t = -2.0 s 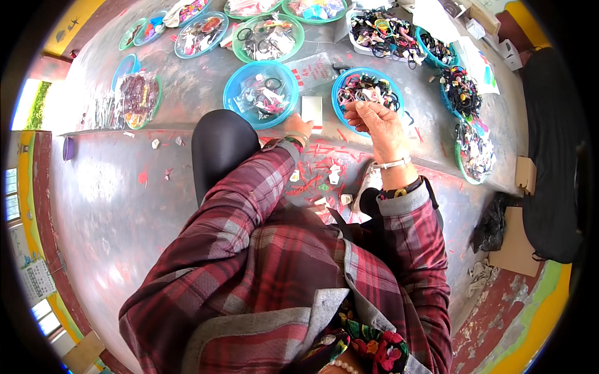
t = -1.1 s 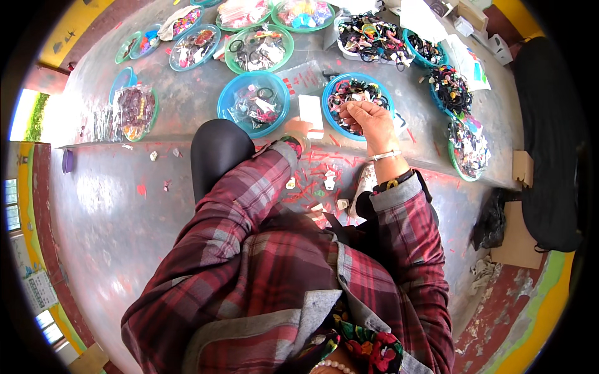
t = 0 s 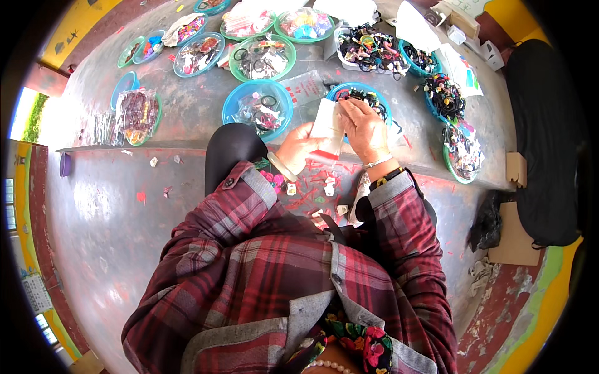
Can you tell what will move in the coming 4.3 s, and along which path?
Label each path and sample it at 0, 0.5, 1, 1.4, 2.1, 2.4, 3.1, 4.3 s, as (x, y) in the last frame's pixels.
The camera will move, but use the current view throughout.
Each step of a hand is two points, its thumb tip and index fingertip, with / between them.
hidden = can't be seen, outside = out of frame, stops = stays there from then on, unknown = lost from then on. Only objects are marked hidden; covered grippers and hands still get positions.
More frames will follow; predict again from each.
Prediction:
stack of clear plastic bags with red strips: (328, 128) (329, 131) (330, 133) (332, 140) (329, 143) (329, 145) (325, 146) (327, 151)
left hand: (327, 139)/(331, 129) (328, 143)/(333, 133) (331, 145)/(335, 134) (330, 139)/(336, 138) (329, 141)/(334, 138) (329, 142)/(334, 138) (326, 140)/(334, 135) (333, 156)/(340, 143)
right hand: (345, 116)/(345, 102) (346, 117)/(346, 106) (347, 117)/(346, 108) (338, 122)/(337, 113) (337, 119)/(337, 119) (333, 122)/(335, 123) (338, 130)/(333, 115) (347, 121)/(346, 121)

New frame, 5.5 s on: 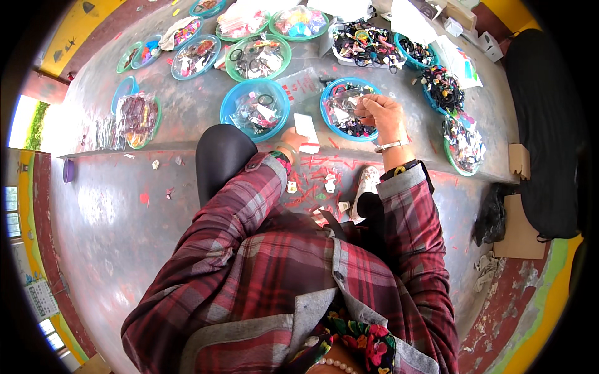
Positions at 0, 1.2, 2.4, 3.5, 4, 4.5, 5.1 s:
single clear plastic bag with red strip: (347, 103) (324, 109) (327, 111) (327, 109) (326, 110) (323, 115) (320, 123)
left hand: (309, 138)/(302, 129) (312, 116)/(318, 121) (315, 115)/(321, 118) (315, 116)/(319, 115) (318, 120)/(321, 121) (319, 127)/(323, 125) (321, 128)/(322, 131)
right hand: (367, 98)/(362, 99) (335, 111)/(330, 113) (332, 118)/(330, 118) (329, 122)/(333, 122) (329, 126)/(332, 124) (330, 120)/(330, 110) (327, 131)/(328, 126)

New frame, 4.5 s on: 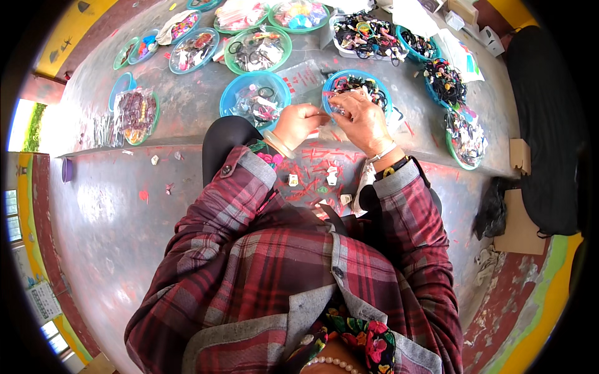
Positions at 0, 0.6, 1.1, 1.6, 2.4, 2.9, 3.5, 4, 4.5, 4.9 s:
single clear plastic bag with red strip: (328, 108) (325, 115) (333, 114) (331, 111) (331, 109) (325, 109) (319, 109) (315, 109) (326, 111) (318, 115)
left hand: (324, 120)/(327, 118) (325, 121)/(327, 123) (323, 114)/(325, 114) (322, 104)/(335, 105) (317, 102)/(332, 99) (310, 100)/(319, 99) (312, 103)/(318, 100) (307, 99)/(314, 100) (319, 113)/(323, 101) (316, 112)/(320, 109)
right hand: (336, 112)/(336, 103) (332, 124)/(333, 118) (344, 106)/(345, 108) (347, 104)/(337, 108) (350, 104)/(332, 108) (358, 98)/(336, 102) (355, 98)/(335, 99) (346, 106)/(337, 103) (335, 127)/(334, 125) (330, 132)/(325, 127)

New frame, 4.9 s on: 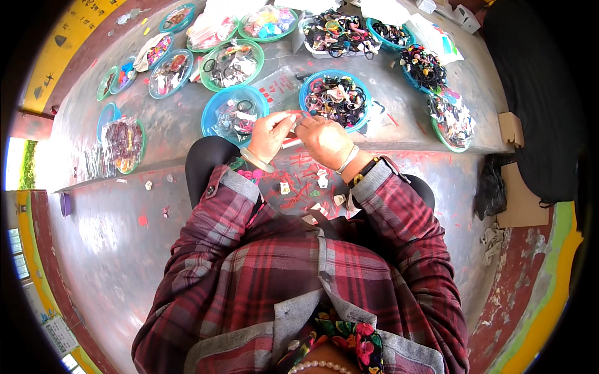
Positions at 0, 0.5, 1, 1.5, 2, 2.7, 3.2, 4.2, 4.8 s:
single clear plastic bag with red strip: (294, 122) (270, 84) (273, 95) (276, 100) (276, 96) (287, 102) (285, 100) (292, 112) (294, 113)
pink hair tie: hidden hidden hidden hidden (321, 68) (317, 96) (314, 103) (302, 109) (303, 108)
left hand: (291, 119)/(296, 115) (266, 91)/(273, 89) (266, 92)/(271, 89) (265, 98)/(270, 97) (267, 93)/(272, 92) (281, 96)/(285, 96) (281, 100)/(285, 98) (289, 110)/(294, 105) (294, 114)/(300, 109)
right hand: (309, 137)/(302, 133) (355, 73)/(353, 67) (318, 99)/(318, 97) (319, 99)/(319, 96) (327, 61)/(324, 57) (323, 84)/(315, 83) (318, 99)/(310, 89) (306, 111)/(300, 101) (309, 112)/(306, 106)

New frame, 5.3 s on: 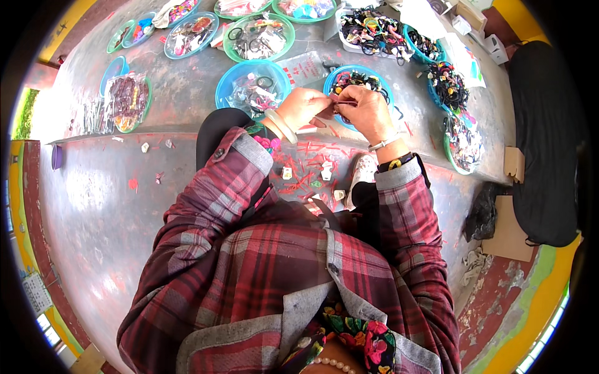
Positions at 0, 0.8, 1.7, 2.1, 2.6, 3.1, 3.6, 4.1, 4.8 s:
single clear plastic bag with red strip: (325, 111) (327, 116) (324, 113) (323, 106) (327, 108) (330, 113) (335, 99) (334, 100) (334, 104)
left hand: (330, 100)/(334, 107) (331, 102)/(337, 108) (331, 103)/(332, 107) (321, 95)/(317, 93) (327, 107)/(325, 111) (331, 108)/(329, 117) (326, 97)/(328, 106) (328, 97)/(330, 104) (326, 100)/(327, 108)
right hand: (340, 105)/(341, 99) (341, 107)/(341, 99) (333, 112)/(339, 106) (332, 106)/(341, 98) (338, 106)/(341, 98) (336, 111)/(343, 98) (359, 80)/(354, 88) (345, 93)/(352, 100) (341, 101)/(348, 105)

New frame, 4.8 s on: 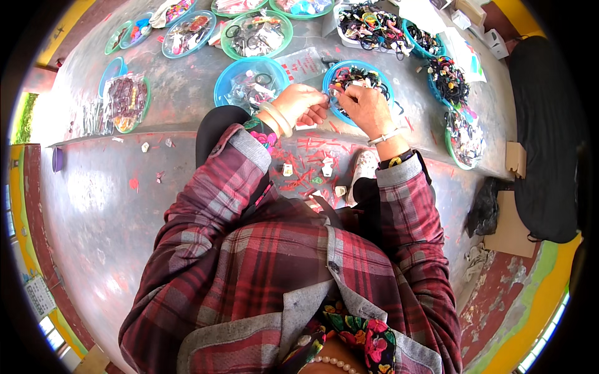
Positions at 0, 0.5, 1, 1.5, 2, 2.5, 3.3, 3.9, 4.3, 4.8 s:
single clear plastic bag with red strip: (333, 100) (341, 98) (348, 93) (343, 91) (339, 90) (334, 88) (335, 89) (338, 94) (334, 98) (333, 101)
left hand: (325, 96)/(326, 104) (327, 83)/(332, 80) (342, 113)/(348, 112) (339, 107)/(337, 104) (330, 85)/(335, 87) (324, 80)/(334, 81) (316, 74)/(330, 77) (328, 86)/(339, 85) (333, 95)/(341, 91) (332, 101)/(338, 96)
right hand: (340, 96)/(348, 100) (363, 88)/(358, 96) (379, 73)/(363, 74) (345, 89)/(342, 86) (340, 92)/(338, 89) (349, 82)/(345, 87) (344, 88)/(339, 94) (358, 92)/(355, 83) (341, 92)/(341, 87) (341, 95)/(340, 95)

